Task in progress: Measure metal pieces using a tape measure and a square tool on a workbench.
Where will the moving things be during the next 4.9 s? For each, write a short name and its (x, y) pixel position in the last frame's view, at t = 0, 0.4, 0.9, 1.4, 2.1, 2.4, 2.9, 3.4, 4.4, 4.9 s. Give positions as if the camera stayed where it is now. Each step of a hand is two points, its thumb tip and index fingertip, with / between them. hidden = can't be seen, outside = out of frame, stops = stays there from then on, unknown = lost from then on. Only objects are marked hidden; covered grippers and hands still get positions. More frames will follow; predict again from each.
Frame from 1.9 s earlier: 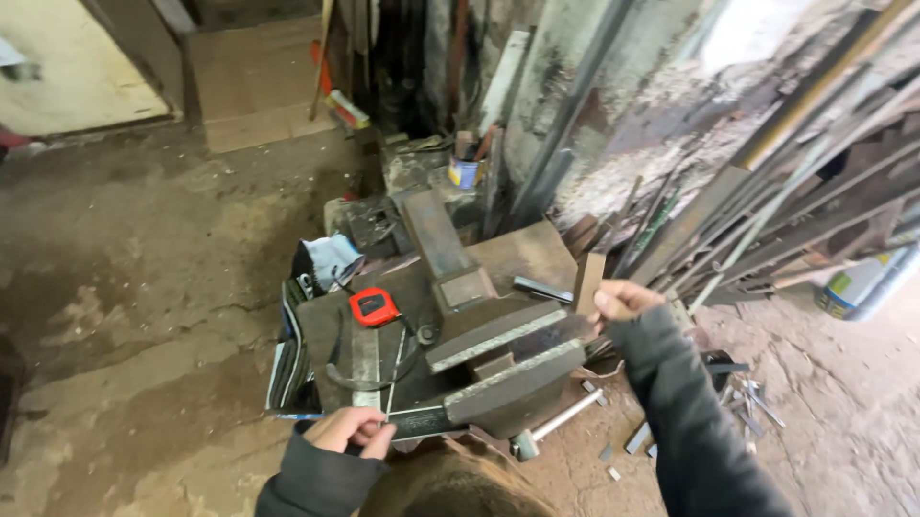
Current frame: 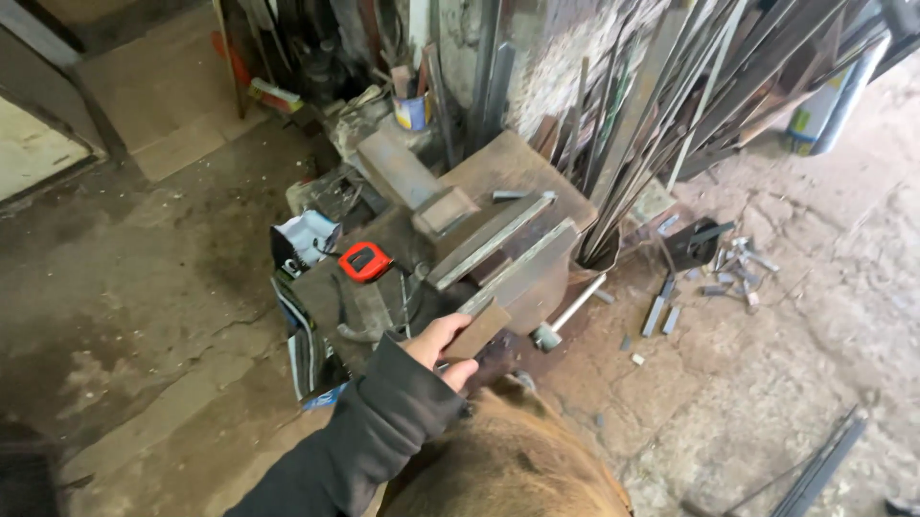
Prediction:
short rusty flat metal bar: (477, 332) (581, 229) (570, 227) (559, 228) (567, 221) (575, 211) (586, 214) (588, 218) (573, 213) (557, 209)
steel vise handle: (575, 306) (572, 317) (471, 401) (460, 403) (626, 267) (566, 320) (566, 320) (566, 320) (473, 390) (476, 377)
left hand: (478, 368)/(473, 318) (573, 249)/(561, 236) (560, 214)/(533, 223) (556, 223)/(540, 217) (557, 253)/(554, 213) (572, 233)/(558, 217) (608, 222)/(593, 180) (590, 231)/(594, 213) (576, 220)/(527, 203) (557, 220)/(516, 203)
right hand: (849, 361)/(854, 331) (580, 331)/(581, 301) (525, 409)/(489, 383) (501, 402)/(482, 394) (625, 274)/(619, 247) (611, 198)/(598, 194) (591, 246)/(593, 230) (590, 236)/(583, 220) (522, 407)/(495, 388) (519, 376)/(502, 345)

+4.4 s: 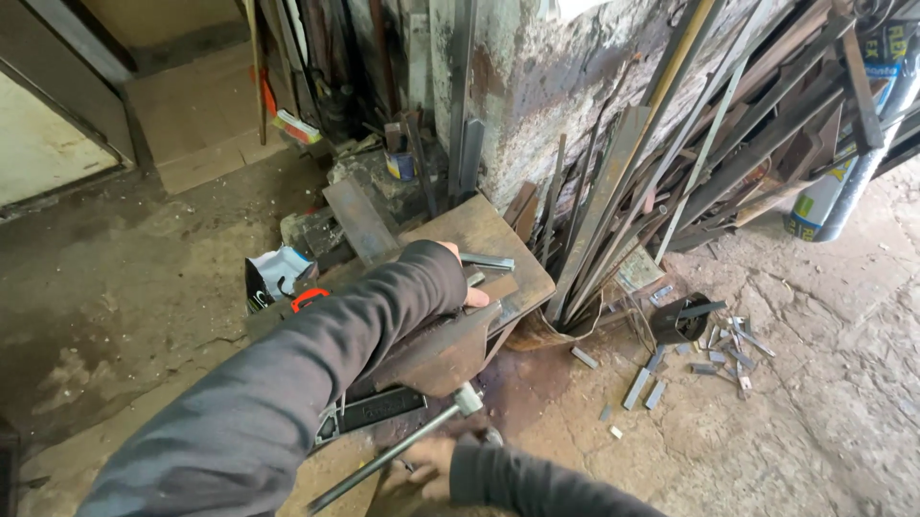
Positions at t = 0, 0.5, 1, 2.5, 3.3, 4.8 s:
red tape measure: (309, 299) hidden hidden (243, 360) (314, 476) (368, 351)
thin metal scriber rod: (342, 402) (342, 402) (342, 402) (342, 402) (487, 514) hidden
steel vise handle: (388, 455) (387, 444) (392, 434) (434, 410) stops
left hand: (488, 299)/(449, 275) (481, 294)/(451, 270) (486, 289)/(448, 265) (265, 368)/(257, 340) (319, 501)/(326, 477) (384, 360)/(378, 329)
right hand: (428, 482)/(404, 457) (424, 450)/(417, 413) (431, 466)/(408, 426) (342, 395)/(360, 393) outside (534, 245)/(530, 252)

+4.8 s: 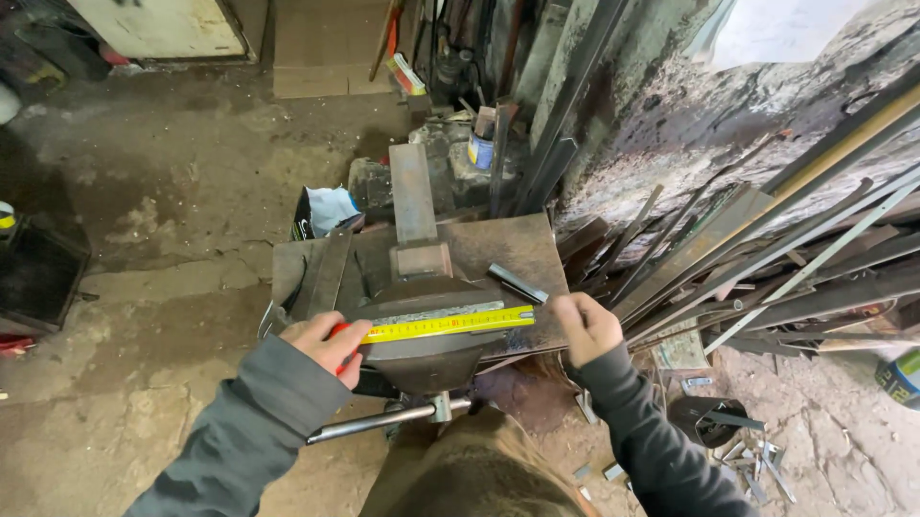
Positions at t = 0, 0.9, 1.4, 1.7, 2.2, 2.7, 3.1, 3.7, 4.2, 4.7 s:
red tape measure: (342, 342) (355, 334) (359, 334) (361, 333) (361, 331) stops
thin metal scriber rod: hidden (548, 408) (590, 380) (562, 460) (579, 397) (566, 404) (550, 412) (534, 374) (533, 372) (539, 379)
left hand: (356, 355)/(363, 322) (367, 349)/(375, 316) stops
right hand: (560, 304)/(555, 307) (533, 416)/(531, 407) (589, 409)/(572, 375) (560, 481)/(534, 424) (573, 416)/(573, 390) (586, 426)/(569, 440) (537, 425)/(541, 427) (523, 373)/(523, 390) (522, 367)/(520, 384) (525, 350)/(528, 384)

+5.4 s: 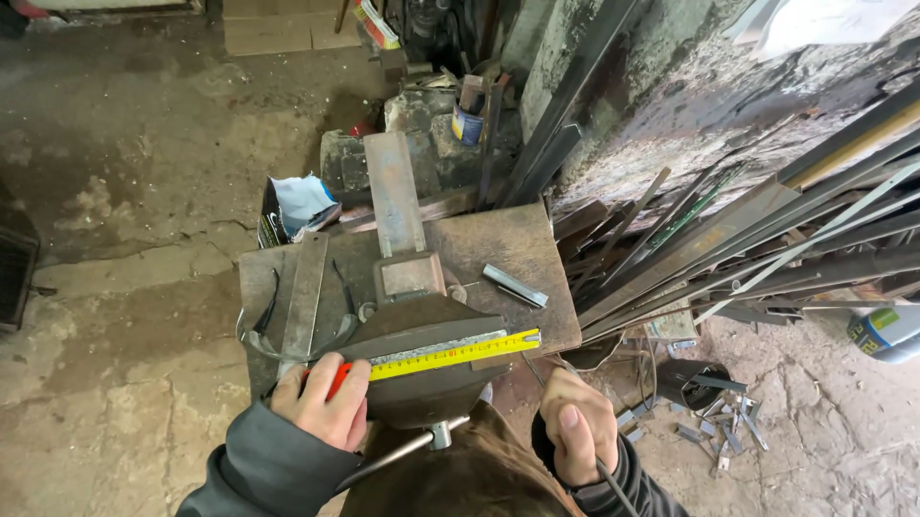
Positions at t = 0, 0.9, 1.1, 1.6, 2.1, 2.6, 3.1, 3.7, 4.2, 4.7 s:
thin metal scriber rod: (578, 435) (575, 461) (580, 466) (545, 454) (539, 451) (539, 450) (537, 448) (533, 444) stops
right hand: (567, 407)/(569, 437) (551, 418)/(560, 456) (557, 430)/(565, 460) (535, 453)/(535, 465) (525, 441)/(527, 460) (524, 438)/(525, 457) (521, 435)/(524, 453) (514, 428)/(517, 445) stops

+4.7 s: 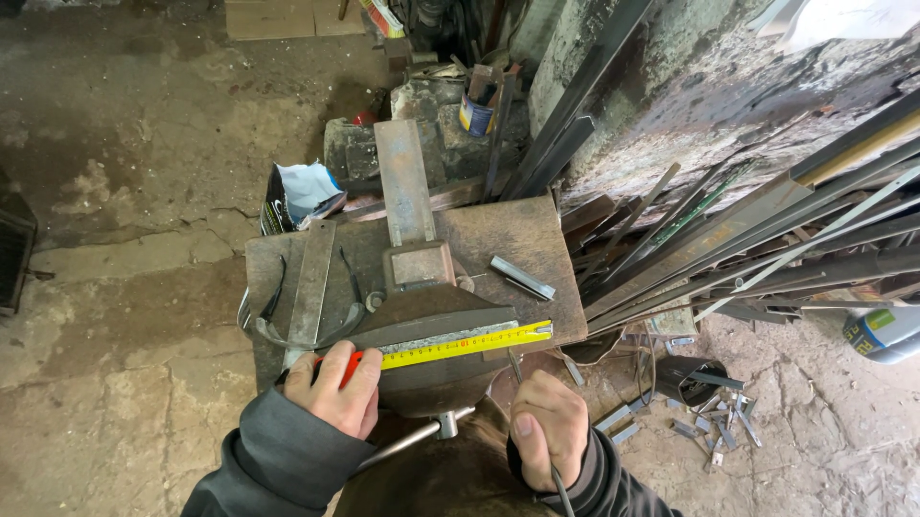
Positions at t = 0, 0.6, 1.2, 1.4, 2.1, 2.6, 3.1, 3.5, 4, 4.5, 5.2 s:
red tape measure: (352, 368) (353, 367) (352, 363) (354, 365) (354, 366) (343, 372) (230, 313) (314, 307) stops
steel try square with black handle: (308, 309) (308, 309) (308, 309) (308, 309) (308, 309) (308, 309) (308, 309) (308, 309) (308, 309) (318, 336) (152, 479)
thin metal scriber rod: (540, 431) (537, 431) (560, 434) (568, 435) (569, 429) (577, 434) (547, 435) (509, 444) (237, 374) (273, 376) outside
left hand: (370, 387)/(375, 351) (371, 386)/(373, 349) (367, 383)/(374, 347) (370, 385)/(374, 349) (371, 383)/(373, 349) (364, 390)/(368, 357) (239, 314)/(201, 288) (275, 300)/(258, 289) (246, 419)/(266, 413) (305, 381)/(310, 388) outside
right hand: (521, 413)/(522, 431) (518, 403)/(519, 429) (536, 424)/(542, 444) (559, 408)/(556, 432) (555, 398)/(560, 427) (546, 418)/(547, 415) (546, 438)/(548, 425) (506, 451)/(503, 440) (229, 507)/(231, 449) (410, 485)/(415, 484) outside/(388, 512)

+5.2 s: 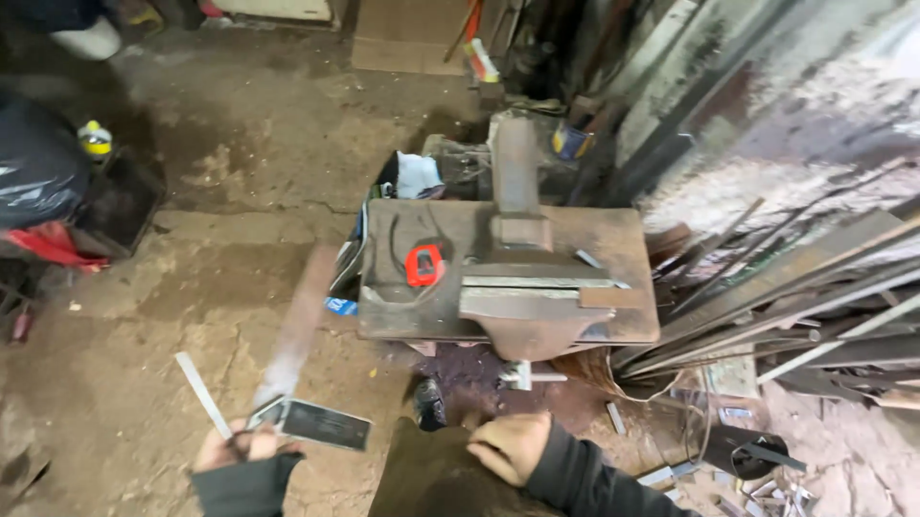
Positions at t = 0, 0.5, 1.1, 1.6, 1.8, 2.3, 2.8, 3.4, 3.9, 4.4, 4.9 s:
steel try square with black handle: (286, 366) (504, 377) (567, 340) (604, 305) (602, 284) stops
thin metal scriber rod: (206, 399) (408, 423) (601, 423) (632, 415) (641, 413) (657, 408) (675, 386) (707, 344) (704, 341) (715, 339) (735, 394)
left hand: (265, 439)/(252, 422) (458, 453)/(435, 440) (566, 454)/(569, 402) (600, 377)/(623, 341) (601, 363)/(619, 327) (602, 354)/(617, 322) (604, 339)/(612, 317) (603, 345)/(614, 318) stops
right hand: (475, 452)/(479, 443) (479, 482)/(481, 427) (607, 483)/(628, 438) (816, 364)/(781, 372) (671, 368)/(660, 388) (671, 379)/(648, 397) (691, 383)/(668, 410) (783, 397)/(739, 422) (758, 374)/(726, 402) (763, 353)/(732, 381) (760, 374)/(746, 413)

